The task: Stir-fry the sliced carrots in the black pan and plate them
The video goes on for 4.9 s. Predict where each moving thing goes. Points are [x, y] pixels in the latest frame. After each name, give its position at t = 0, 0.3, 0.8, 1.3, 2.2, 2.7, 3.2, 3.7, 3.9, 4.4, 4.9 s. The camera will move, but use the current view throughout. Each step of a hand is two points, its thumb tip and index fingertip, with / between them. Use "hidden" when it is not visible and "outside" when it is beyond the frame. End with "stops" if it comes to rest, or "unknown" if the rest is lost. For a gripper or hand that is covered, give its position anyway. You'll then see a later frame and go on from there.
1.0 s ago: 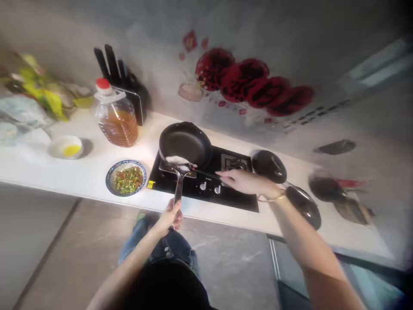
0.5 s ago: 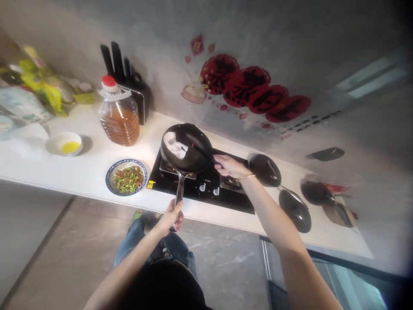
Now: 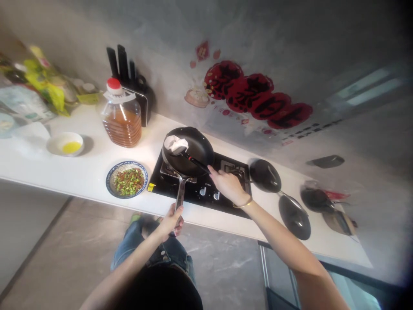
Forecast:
black spatula with red band: [194, 160] [193, 148] [207, 179] [201, 155] [205, 178] [190, 157] [206, 162] [191, 152] [194, 168] [200, 150] [210, 175]
white paper towel: [175, 144] [179, 136] [191, 167] [192, 143] [183, 170] [179, 144] [192, 151] [179, 141] [175, 161] [187, 140] [190, 173]
blue patterned bowl of chopped peppers: [127, 180] [127, 180] [127, 180] [127, 180] [127, 180] [127, 180] [127, 180] [115, 175] [107, 170] stops
left hand: [184, 205]/[181, 208] [184, 204]/[181, 207] [184, 204]/[181, 207] [183, 203]/[180, 207] [183, 203]/[180, 204] [183, 204]/[181, 205] [146, 197]/[145, 189] [123, 196]/[124, 189] [123, 192]/[123, 187] [177, 200]/[182, 206] [178, 199]/[181, 205]
right hand: [213, 176]/[210, 166] [208, 165]/[207, 156] [223, 194]/[218, 185] [207, 172]/[209, 164] [229, 188]/[223, 184] [201, 174]/[200, 165] [214, 176]/[214, 169] [199, 164]/[199, 158] [208, 178]/[203, 171] [203, 165]/[205, 160] [233, 179]/[229, 176]

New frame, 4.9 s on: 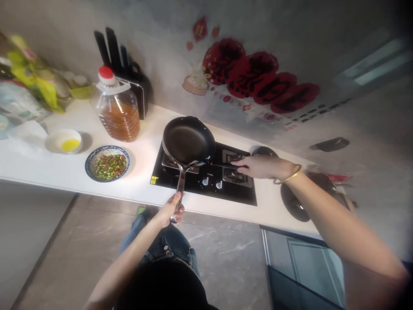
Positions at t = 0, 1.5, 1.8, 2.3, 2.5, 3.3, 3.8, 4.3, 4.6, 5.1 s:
black spatula with red band: [213, 164] hidden [198, 142] [204, 157] [192, 141] [203, 180] [200, 157] [198, 154] stops
white paper towel: [192, 164] hidden [187, 131] [186, 161] [172, 132] [144, 148] [65, 170] [68, 168] stops
left hand: [182, 190]/[185, 195] [182, 189]/[184, 194] [181, 189]/[183, 195] [179, 189]/[183, 195] [180, 189]/[183, 196] [128, 157]/[110, 146] [76, 182]/[63, 172] [176, 190]/[177, 196] [189, 195]/[183, 199] [190, 195]/[183, 197]

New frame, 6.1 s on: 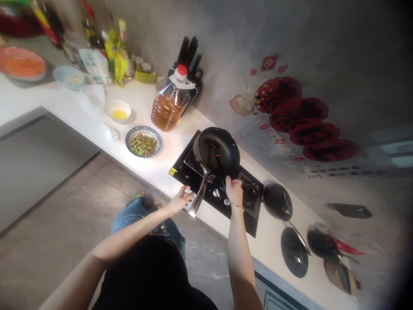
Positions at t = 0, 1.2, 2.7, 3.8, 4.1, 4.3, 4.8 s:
black spatula with red band: [219, 161] [243, 206] [42, 41] outside outside outside outside
white paper towel: [92, 99] [92, 99] [93, 88] [78, 78] [73, 74] [77, 68] [91, 80]
left hand: [193, 193]/[191, 189] [185, 200]/[186, 198] [101, 107]/[101, 90] unknown
right hand: [228, 178]/[230, 182] [228, 216]/[222, 213] [103, 136]/[105, 144] [78, 117]/[86, 131] [80, 119]/[88, 132] [82, 120]/[90, 134] [88, 124]/[100, 139]

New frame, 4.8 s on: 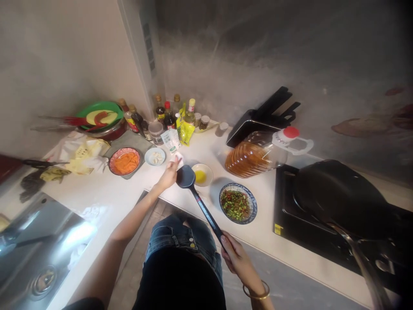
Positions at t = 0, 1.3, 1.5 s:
black spatula with red band: [201, 203] [235, 197] [284, 220]
red bowl of sliced carrots: [125, 161] [135, 169] [174, 188]
left hand: [178, 173]/[180, 158] [138, 185]/[116, 175] [173, 206]/[151, 185]
right hand: [221, 234]/[215, 231] [247, 242]/[230, 227] [289, 275]/[262, 248]

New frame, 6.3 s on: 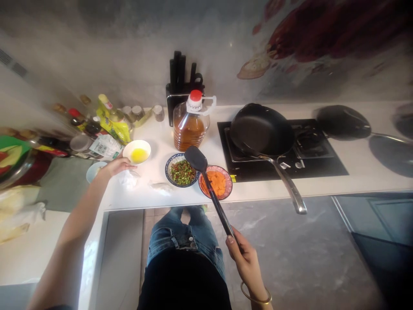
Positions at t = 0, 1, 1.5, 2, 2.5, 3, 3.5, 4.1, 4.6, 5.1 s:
black spatula with red band: [213, 195] [353, 192] [383, 189] [379, 191] [377, 192] [384, 192] [391, 194] stops
small white bowl: [137, 152] [222, 168] [272, 123] [272, 117] [291, 118] [323, 111] [357, 87] [365, 85] [371, 87] outside
left hand: [133, 161]/[132, 149] [224, 175]/[214, 163] [278, 124]/[256, 123] [278, 114]/[256, 102] [296, 127]/[291, 95] [316, 130]/[327, 95] [332, 112]/[375, 58] [343, 108]/[379, 57] [357, 108]/[378, 66] [405, 78]/outside
right hand: [228, 237]/[224, 226] [393, 243]/[364, 238] outside/[393, 240] [407, 234]/[388, 240] [409, 235]/[379, 235] outside/[386, 238] outside/[391, 238] outside/[389, 239] outside/[385, 238] outside/[386, 237]

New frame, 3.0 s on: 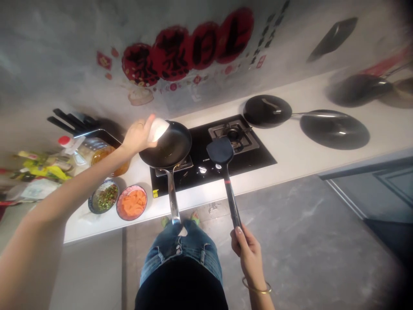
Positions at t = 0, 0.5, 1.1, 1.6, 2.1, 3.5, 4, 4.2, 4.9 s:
black spatula with red band: [228, 186] [228, 187] [229, 188] [230, 188] [229, 188] [180, 206] [144, 215] [140, 215] [132, 227]
small white bowl: [157, 130] [147, 115] [149, 113] [153, 113] [141, 92] hidden [108, 206] [112, 205] [113, 207]
left hand: [159, 145]/[154, 118] [143, 135]/[137, 97] [145, 131]/[139, 96] [151, 129]/[146, 100] [142, 110]/[125, 74] unknown
right hand: [236, 227]/[232, 231] [235, 229]/[231, 231] [236, 231]/[231, 232] [237, 231]/[231, 231] [237, 230]/[231, 231] [200, 255]/[197, 244] [150, 248]/[155, 235] [144, 246]/[151, 235] [142, 257]/[143, 246]

